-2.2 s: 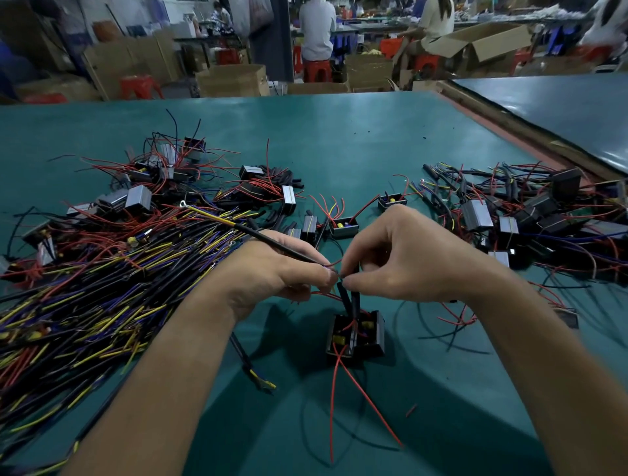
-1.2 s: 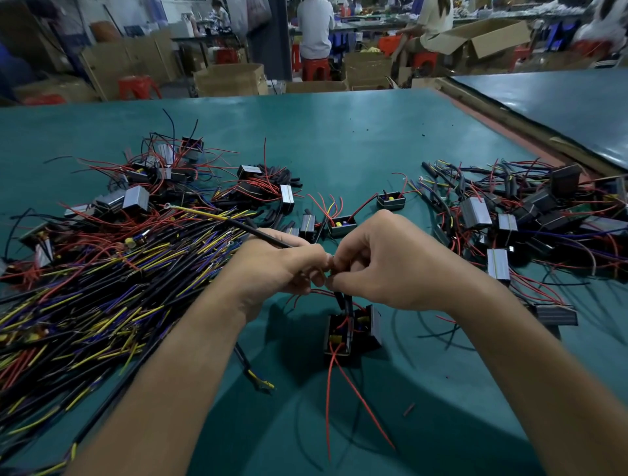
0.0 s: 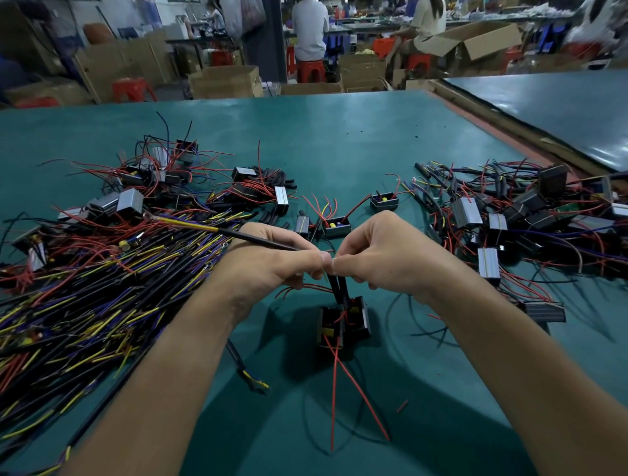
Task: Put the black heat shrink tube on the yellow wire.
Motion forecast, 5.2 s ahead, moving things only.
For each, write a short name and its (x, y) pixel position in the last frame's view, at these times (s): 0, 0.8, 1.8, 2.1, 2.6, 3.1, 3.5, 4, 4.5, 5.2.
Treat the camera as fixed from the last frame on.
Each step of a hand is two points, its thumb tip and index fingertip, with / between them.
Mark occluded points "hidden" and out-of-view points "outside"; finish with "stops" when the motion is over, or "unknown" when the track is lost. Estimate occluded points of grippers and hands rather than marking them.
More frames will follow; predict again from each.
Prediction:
black sleeved cable with yellow and purple wires: (250, 238) (248, 236) (282, 202) (268, 208) (263, 217) (257, 217) (247, 238) (250, 217) (247, 238) (251, 238)
pair of black components with red wires: (342, 323) (340, 316) (355, 333) (349, 323) (342, 314) (339, 324) (339, 321) (339, 320) (342, 318) (333, 313)
black heat shrink tube: (336, 287) (333, 281) (341, 290) (337, 281) (333, 277) (339, 278) (340, 279) (336, 276) (338, 276) (339, 272)
left hand: (331, 259)/(328, 265) (320, 258)/(324, 255) (330, 258)/(336, 257) (325, 252)/(328, 259) (319, 245)/(320, 269) (321, 250)/(322, 261) (330, 260)/(330, 248) (331, 254)/(331, 251) (327, 246)/(328, 252) (324, 246)/(323, 242)
right hand: (318, 262)/(336, 277) (320, 255)/(336, 274) (323, 263)/(351, 282) (319, 255)/(335, 276) (321, 250)/(334, 269) (326, 246)/(332, 266) (327, 245)/(332, 263) (324, 248)/(337, 267) (328, 252)/(330, 264) (334, 248)/(336, 253)

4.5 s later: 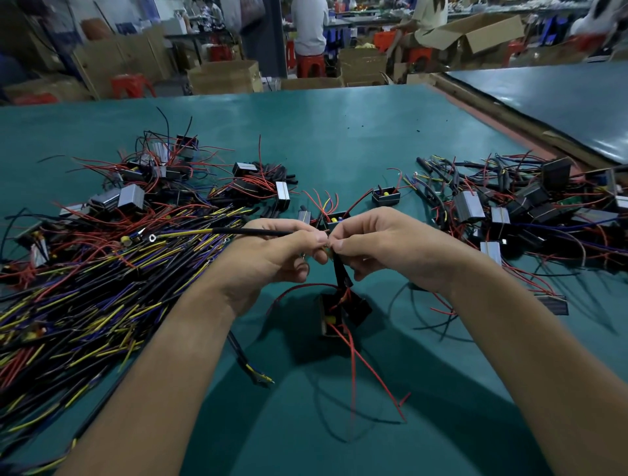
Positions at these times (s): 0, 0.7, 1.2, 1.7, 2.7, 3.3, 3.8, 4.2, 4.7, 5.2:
black sleeved cable with yellow and purple wires: (248, 232) (252, 232) (259, 210) (254, 211) (251, 207) (245, 212) (244, 213) (241, 212) (240, 206) (241, 205)
left hand: (329, 240)/(329, 246) (326, 239)/(325, 235) (324, 235)/(327, 242) (316, 231)/(319, 237) (322, 228)/(320, 233) (323, 233)/(326, 236) (319, 242)/(324, 246) (315, 244)/(319, 249) (312, 232)/(317, 248) (316, 238)/(315, 247)
right hand: (330, 246)/(332, 258) (336, 241)/(338, 247) (326, 239)/(327, 255) (329, 239)/(332, 229) (325, 251)/(333, 247) (327, 252)/(331, 239) (327, 260)/(334, 248) (324, 261)/(329, 245) (321, 242)/(329, 262) (325, 263)/(332, 266)

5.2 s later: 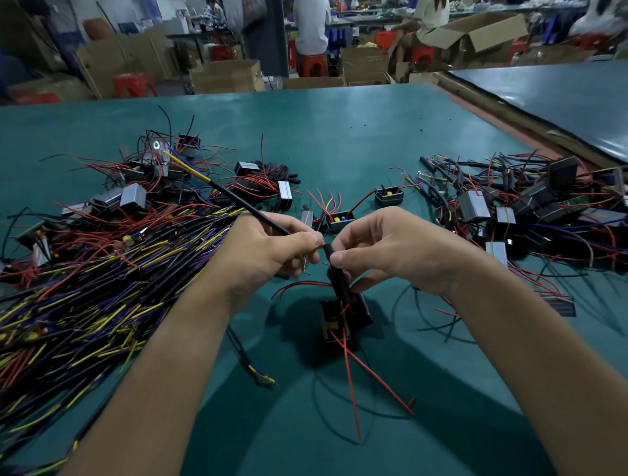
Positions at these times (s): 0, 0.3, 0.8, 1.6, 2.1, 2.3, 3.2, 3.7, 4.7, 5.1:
black sleeved cable with yellow and purple wires: (243, 204) (246, 205) (249, 208) (251, 207) (251, 205) (253, 197) (258, 195) (257, 196) (280, 204) (283, 213)
pair of black components with red wires: (345, 316) (362, 318) (369, 318) (376, 310) stops
black heat shrink tube: (335, 269) (336, 261) (335, 258) (333, 254) (334, 253) (332, 252) (327, 251) (326, 250) (339, 265) (344, 275)
left hand: (320, 238)/(319, 248) (321, 243)/(318, 252) (324, 243)/(323, 251) (322, 246)/(319, 255) (315, 213)/(320, 251) (314, 214)/(305, 251) (322, 219)/(312, 256) (309, 219)/(313, 245) (338, 245)/(326, 262) (333, 252)/(324, 264)
right hand: (329, 263)/(336, 266) (327, 261)/(333, 265) (328, 264)/(337, 263) (326, 267)/(342, 260) (329, 263)/(342, 260) (328, 263)/(339, 258) (318, 260)/(336, 260) (325, 259)/(339, 259) (338, 268)/(335, 263) (355, 297)/(356, 280)

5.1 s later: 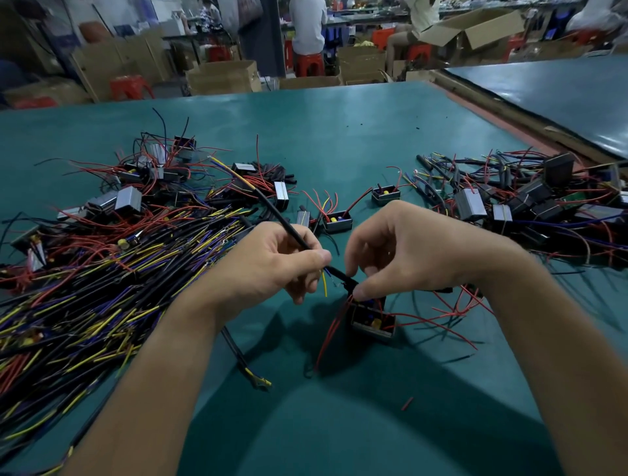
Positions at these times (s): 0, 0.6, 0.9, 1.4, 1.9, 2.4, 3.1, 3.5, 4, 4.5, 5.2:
black sleeved cable with yellow and purple wires: (277, 214) (267, 226) (261, 231) (256, 231) (257, 230) (254, 227) (255, 230) (254, 230) stops
pair of black components with red wires: (372, 314) (372, 315) (372, 313) (372, 310) (374, 310) (376, 308) (375, 304) (370, 300) (367, 304) (373, 305) (370, 299)
black heat shrink tube: (339, 276) (346, 283) (345, 278) (338, 267) (338, 266) (342, 266) (337, 258) (331, 253) (332, 258) (331, 267) (330, 260)
left hand: (328, 253)/(319, 265) (332, 268)/(321, 270) (329, 262)/(324, 266) (329, 257)/(321, 260) (328, 254)/(323, 257) (324, 248)/(323, 252) (326, 251)/(326, 252) (327, 251)/(325, 252) (330, 247)/(322, 258) (326, 259)/(321, 262) (330, 251)/(322, 258)
right hand: (351, 298)/(352, 280) (343, 295)/(338, 286) (339, 285)/(343, 286) (341, 267)/(342, 276) (335, 275)/(335, 275) (337, 270)/(343, 275) (332, 261)/(345, 273) (327, 251)/(343, 270) (330, 262)/(341, 271) (331, 272)/(337, 274) (333, 260)/(332, 267)

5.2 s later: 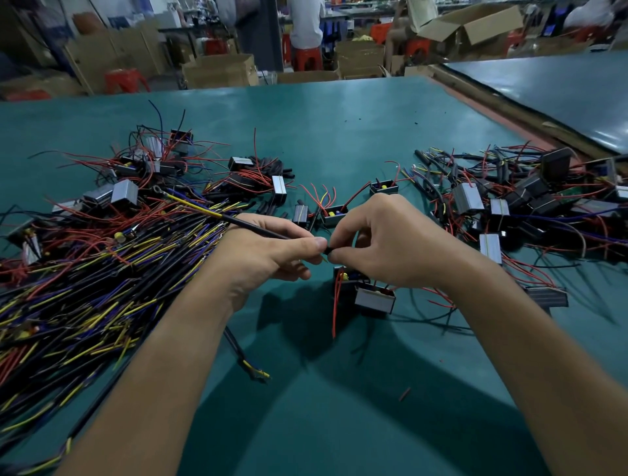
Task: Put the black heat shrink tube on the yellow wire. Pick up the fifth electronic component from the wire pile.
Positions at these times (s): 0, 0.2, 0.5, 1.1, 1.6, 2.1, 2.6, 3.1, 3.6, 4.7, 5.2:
black sleeved cable with yellow and purple wires: (250, 227) (250, 226) (250, 225) (253, 220) (256, 223) (255, 224) (273, 201) (469, 120) hidden hidden hidden
pair of black components with red wires: (368, 292) (367, 293) (367, 295) (368, 301) (364, 294) (365, 297) (364, 274) (494, 255) hidden hidden hidden
black heat shrink tube: (329, 252) (325, 252) (324, 248) (312, 247) (315, 251) (316, 248) (332, 219) hidden hidden hidden hidden
bunch of silver components with red wires: (125, 193) (125, 193) (125, 193) (125, 193) (125, 193) (125, 193) (125, 193) (125, 193) (125, 193) hidden (103, 205)
left hand: (328, 244)/(321, 251) (328, 243)/(323, 252) (328, 227)/(327, 247) (309, 206)/(293, 253) (312, 212)/(291, 258) (312, 210)/(293, 255) (313, 196)/(307, 254) (302, 214)/(292, 243) (268, 229)/(234, 205) unknown
right hand: (331, 253)/(330, 260) (326, 250)/(321, 257) (324, 252)/(322, 256) (323, 255)/(328, 263) (334, 263)/(343, 257) (330, 267)/(330, 269) (347, 241)/(357, 249) (477, 176)/(507, 169) (350, 224)/(343, 210) (92, 231)/(84, 198) (103, 230)/(116, 206)

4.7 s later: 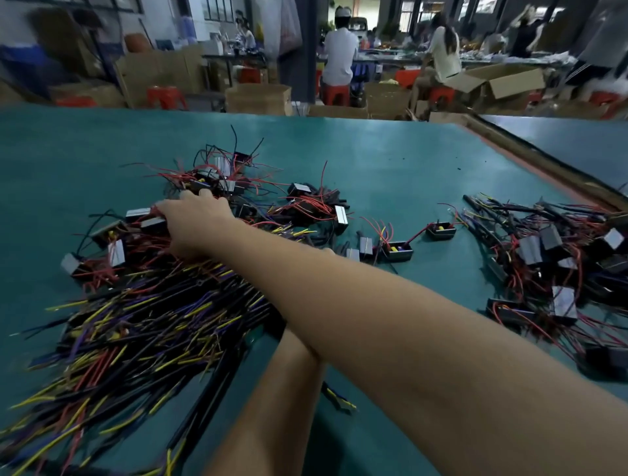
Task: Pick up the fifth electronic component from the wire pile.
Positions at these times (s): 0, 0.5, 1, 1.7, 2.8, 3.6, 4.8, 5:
bunch of silver components with red wires: hidden (184, 217) (237, 193) (373, 247) (378, 258) stops
black and silver component with red wires: hidden hidden hidden hidden (396, 166) (344, 285) (339, 271) (341, 272)
black component with red and black wires: hidden hidden hidden hidden hidden hidden (348, 141) (385, 84)
right hand: (169, 240)/(164, 208) (180, 240)/(189, 218) (236, 189)/(269, 202) (403, 268)/(365, 245) (382, 177)/(377, 177) (399, 296)/(350, 266) (344, 145)/(341, 153) (382, 75)/(376, 86)

